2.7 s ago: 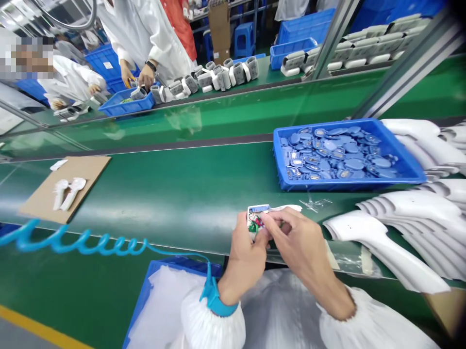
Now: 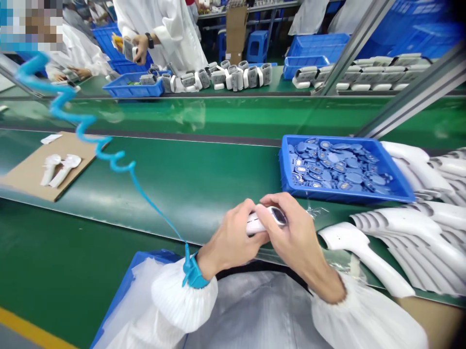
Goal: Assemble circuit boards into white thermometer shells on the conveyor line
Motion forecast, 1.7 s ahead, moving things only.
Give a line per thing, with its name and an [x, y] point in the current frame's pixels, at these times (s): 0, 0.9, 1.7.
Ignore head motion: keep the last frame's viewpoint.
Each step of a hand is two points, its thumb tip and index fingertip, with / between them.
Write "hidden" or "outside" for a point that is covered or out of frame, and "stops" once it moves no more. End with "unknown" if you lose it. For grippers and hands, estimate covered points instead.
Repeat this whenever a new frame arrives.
white thermometer half shell with circuit board: [259, 228] [252, 223] [245, 206]
white thermometer cover shell: [259, 217] [252, 215] [244, 196]
left hand: [273, 231]/[262, 221] [263, 224]/[258, 217] [242, 213]/[238, 198]
right hand: [262, 207]/[264, 211] [252, 182]/[261, 211] [299, 164]/[293, 162]

